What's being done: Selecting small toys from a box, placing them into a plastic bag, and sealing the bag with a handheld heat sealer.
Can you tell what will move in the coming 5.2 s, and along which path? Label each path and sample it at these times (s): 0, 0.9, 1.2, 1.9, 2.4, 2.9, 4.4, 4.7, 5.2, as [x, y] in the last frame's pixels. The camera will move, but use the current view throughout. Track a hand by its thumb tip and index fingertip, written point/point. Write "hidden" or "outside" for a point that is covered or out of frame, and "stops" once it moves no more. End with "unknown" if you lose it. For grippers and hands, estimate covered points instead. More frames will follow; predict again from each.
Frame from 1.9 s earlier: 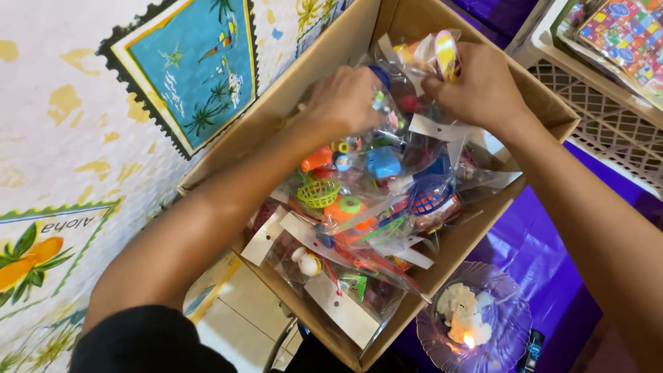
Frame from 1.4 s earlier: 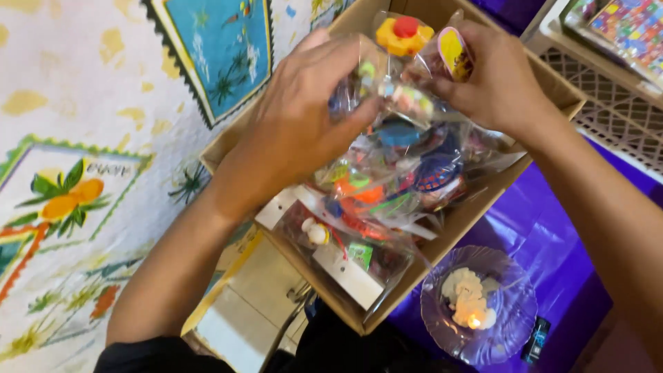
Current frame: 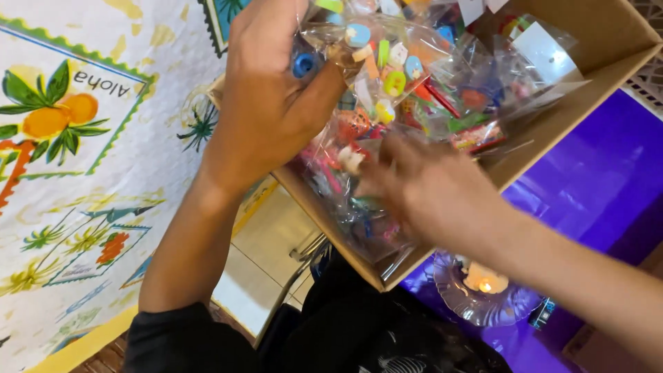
clear bag with green toy chest: hidden [430, 95] [446, 99] [481, 50] [452, 103] [471, 98] stops
clear bag of colorful beads: [378, 64] [392, 171] [398, 142] stops
left hand: [335, 52]/[331, 39] [427, 219]/[412, 155] [386, 160]/[395, 133] [330, 114]/[364, 48] [398, 121]/[397, 94] [371, 126]/[362, 135] [369, 99]/[324, 122] [338, 97]/[329, 78] [337, 93]/[331, 90]
right hand: [368, 187]/[365, 159] [439, 103]/[451, 94] [452, 155]/[434, 140] [498, 80]/[521, 54] [457, 151]/[470, 127] [485, 144]/[491, 134] [474, 148]/[478, 140] [458, 173]/[462, 154] [460, 173]/[464, 156]

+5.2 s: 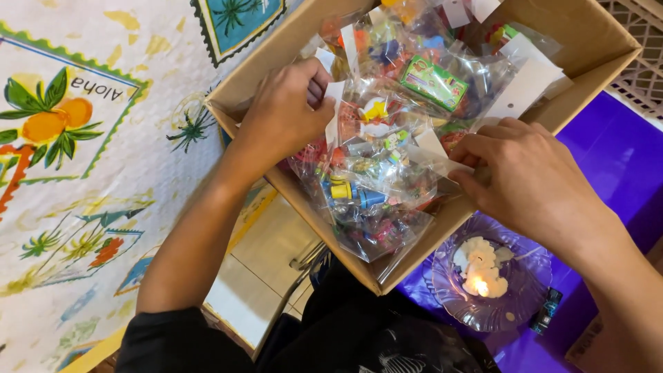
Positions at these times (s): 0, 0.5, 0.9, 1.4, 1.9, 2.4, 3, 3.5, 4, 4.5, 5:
clear bag with yellow, white and red toy: [373, 114] [371, 115] [336, 101] [316, 128] [351, 238] outside outside outside outside outside outside
left hand: [328, 101]/[322, 99] [347, 106]/[325, 90] [305, 77]/[303, 75] [282, 72]/[284, 64] [285, 150]/[273, 143] outside/[452, 356] outside outside outside outside outside
right hand: [451, 176]/[455, 160] [429, 152]/[422, 128] [425, 157]/[418, 136] [423, 154]/[422, 131] [459, 140]/[462, 129] outside outside outside outside outside outside

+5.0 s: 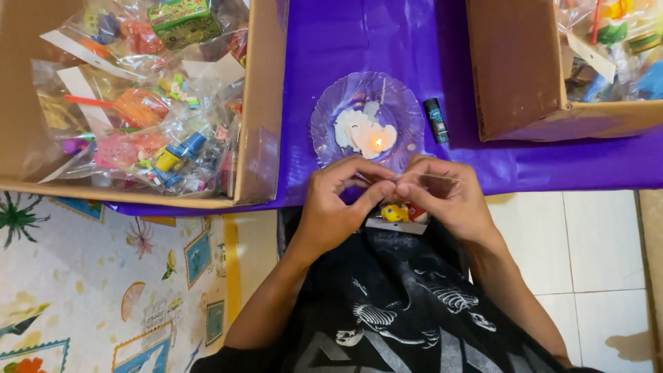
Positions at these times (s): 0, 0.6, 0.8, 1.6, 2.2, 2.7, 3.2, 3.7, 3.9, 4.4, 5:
clear bag with yellow, white and red toy: [399, 210] [385, 220] [383, 212] [379, 206] [381, 200] [384, 196] [383, 201] [376, 214] [377, 208] [375, 206] [374, 193]
left hand: [396, 183]/[393, 173] [382, 192]/[381, 186] [380, 189]/[379, 184] [366, 186]/[368, 178] [370, 172]/[369, 165] [368, 166]/[369, 158] [372, 165]/[364, 148] [383, 180]/[381, 171] [380, 179]/[377, 177] [373, 187]/[374, 187] [369, 187]/[370, 172]
right hand: [396, 192]/[399, 191] [393, 180]/[392, 174] [399, 173]/[396, 170] [405, 172]/[403, 166] [412, 172]/[408, 151] [395, 180]/[401, 163] [391, 184]/[397, 169] [389, 183]/[390, 180] [393, 183]/[391, 183] [406, 184]/[397, 184] [419, 199]/[417, 176]

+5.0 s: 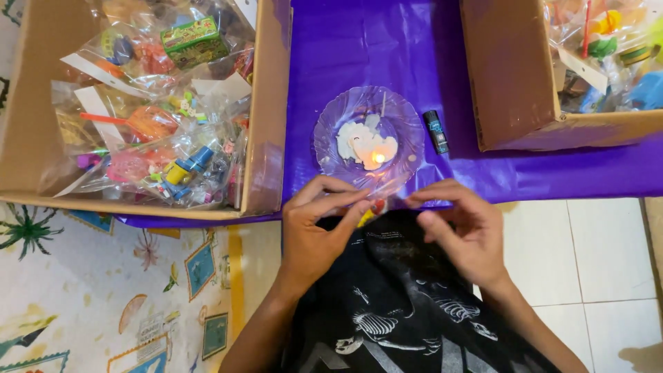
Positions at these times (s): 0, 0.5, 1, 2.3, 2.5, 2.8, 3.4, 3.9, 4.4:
clear bag with yellow, white and red toy: [375, 208] [391, 229] [389, 224] [380, 215] stops
left hand: [370, 203]/[370, 189] [371, 207]/[374, 184] [379, 195]/[379, 189] [364, 182]/[366, 180] [360, 180]/[363, 181] [359, 181]/[363, 183] [362, 187]/[360, 177] [380, 200]/[377, 184] [368, 198]/[372, 196]
right hand: [419, 214]/[416, 191] [403, 211]/[400, 200] [416, 194]/[413, 183] [416, 186]/[411, 180] [418, 184]/[414, 179] [417, 184]/[413, 178] [409, 197]/[413, 170] [399, 198]/[396, 188] [406, 196]/[403, 189]

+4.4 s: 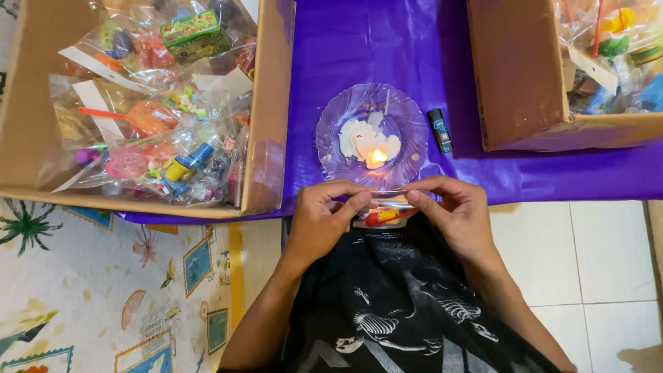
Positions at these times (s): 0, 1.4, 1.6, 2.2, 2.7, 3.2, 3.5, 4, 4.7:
left hand: [369, 195]/[374, 193] [366, 202]/[364, 182] [366, 202]/[365, 182] [366, 199]/[365, 190] [373, 202]/[372, 190] [375, 204]/[374, 192] [375, 205]/[374, 193] [379, 206]/[372, 179] [383, 204]/[382, 201]
right hand: [408, 193]/[405, 186] [404, 207]/[407, 182] [402, 206]/[406, 184] [404, 202]/[409, 189] [397, 204]/[396, 191] [402, 197]/[401, 191] [401, 197]/[401, 184] [399, 198]/[404, 182] [387, 209]/[389, 201]

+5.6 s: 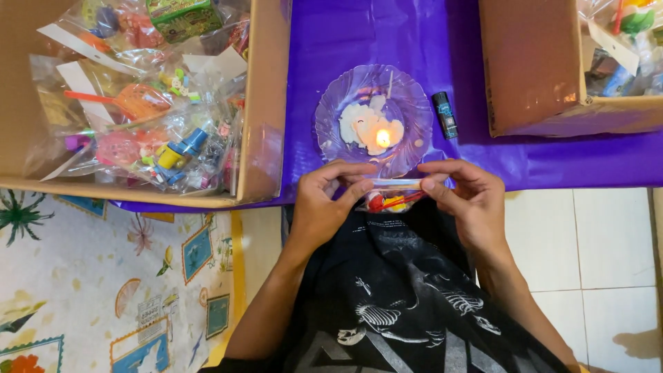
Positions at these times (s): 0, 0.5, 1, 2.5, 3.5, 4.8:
left hand: [375, 184]/[374, 168] [371, 180]/[375, 174] [374, 182]/[375, 169] [370, 180]/[371, 161] [376, 185]/[367, 154] [373, 182]/[374, 175]

